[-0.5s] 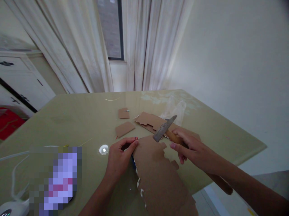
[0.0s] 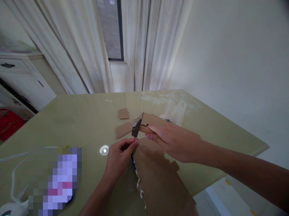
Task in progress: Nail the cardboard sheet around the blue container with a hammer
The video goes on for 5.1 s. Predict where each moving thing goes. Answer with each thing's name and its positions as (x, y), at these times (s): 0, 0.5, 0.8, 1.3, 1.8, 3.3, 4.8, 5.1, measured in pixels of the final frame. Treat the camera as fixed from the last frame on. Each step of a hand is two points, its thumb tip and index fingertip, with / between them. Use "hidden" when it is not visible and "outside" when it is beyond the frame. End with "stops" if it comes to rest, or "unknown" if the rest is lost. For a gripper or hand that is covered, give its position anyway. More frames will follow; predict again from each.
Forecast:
wooden-handled hammer: (145, 130) (144, 128) (144, 130) (145, 131) (145, 132) (172, 146) (144, 130) (143, 132)
large cardboard sheet: (161, 178) (161, 180) (162, 181) (161, 184) (161, 184) (161, 183) (159, 185) (160, 185)
left hand: (137, 142)/(137, 142) (136, 142)/(137, 142) (136, 143)/(137, 143) (136, 143)/(137, 142) (136, 144)/(137, 143) (137, 141)/(138, 142) (140, 148)/(140, 144) (140, 148)/(141, 145)
right hand: (147, 136)/(151, 140) (144, 133)/(149, 139) (145, 135)/(148, 140) (146, 136)/(149, 141) (145, 139)/(147, 141) (160, 152)/(166, 149) (145, 134)/(149, 139) (144, 137)/(146, 142)

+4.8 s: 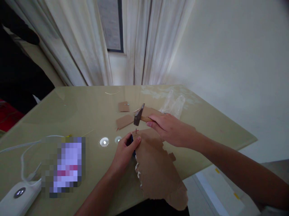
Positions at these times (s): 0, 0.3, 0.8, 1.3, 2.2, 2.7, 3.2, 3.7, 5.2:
wooden-handled hammer: (146, 119) (145, 122) (146, 122) (145, 126) (145, 127) (146, 126) (146, 127) (157, 121) (165, 121)
right hand: (147, 123)/(150, 128) (146, 126)/(148, 130) (147, 127)/(148, 131) (147, 128)/(149, 132) (147, 130)/(148, 132) (147, 130)/(149, 133) (148, 131)/(149, 133) (157, 123)/(155, 126) (165, 123)/(162, 125)

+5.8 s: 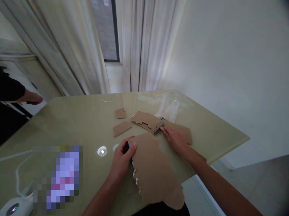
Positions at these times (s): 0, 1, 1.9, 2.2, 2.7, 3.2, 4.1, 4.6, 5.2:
wooden-handled hammer: (164, 130) (157, 123) stops
right hand: (165, 132)/(163, 130) (133, 141)/(133, 142) (133, 138)/(133, 140) (133, 141)/(133, 140) (132, 142)/(134, 140) (132, 141)/(133, 138) (131, 141)/(134, 139) (131, 141)/(137, 140) (134, 139)/(140, 139)

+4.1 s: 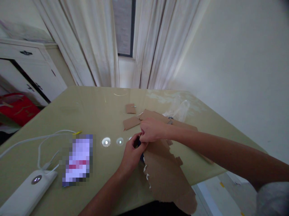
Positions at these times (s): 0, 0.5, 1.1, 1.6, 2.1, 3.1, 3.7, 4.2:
large cardboard sheet: (167, 171) (167, 172) (165, 172) (166, 171) (165, 169) (163, 165) stops
small metal nail: hidden (141, 134) (145, 133) (153, 132) (148, 133) stops
right hand: (143, 137)/(145, 136) (143, 136)/(148, 137) (146, 135)/(152, 136) (155, 129)/(160, 132) (153, 133)/(153, 134) (148, 131)/(146, 131) stops

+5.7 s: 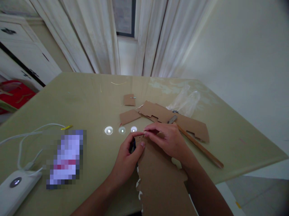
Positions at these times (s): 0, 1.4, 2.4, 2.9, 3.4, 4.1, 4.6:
wooden-handled hammer: (193, 140) (193, 140) (181, 131) (177, 142) (177, 145) (170, 146) (168, 145)
large cardboard sheet: (162, 177) (163, 181) (168, 189) (165, 187) (166, 188) (166, 191) (167, 193)
left hand: (144, 141)/(145, 134) (147, 136)/(147, 133) (147, 139)/(147, 137) (148, 140)/(147, 138) (147, 140)/(147, 138) stops
right hand: (146, 133)/(144, 132) (145, 136)/(144, 135) (187, 137)/(182, 129) (182, 148)/(180, 151) (183, 151)/(182, 154) (177, 149)/(181, 158) (174, 148)/(177, 156)

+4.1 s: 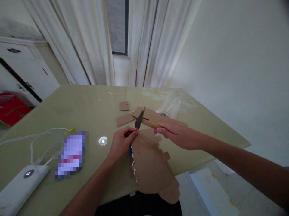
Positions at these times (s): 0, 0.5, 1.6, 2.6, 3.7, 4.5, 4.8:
wooden-handled hammer: (151, 124) (149, 122) (150, 120) (165, 131) (163, 129) stops
small metal nail: (137, 130) (137, 129) (136, 130) (135, 128) (132, 126) (135, 125) (136, 125)
right hand: (156, 128)/(161, 136) (154, 127)/(158, 135) (155, 125)/(156, 133) (156, 140)/(164, 138) (152, 136)/(160, 138) stops

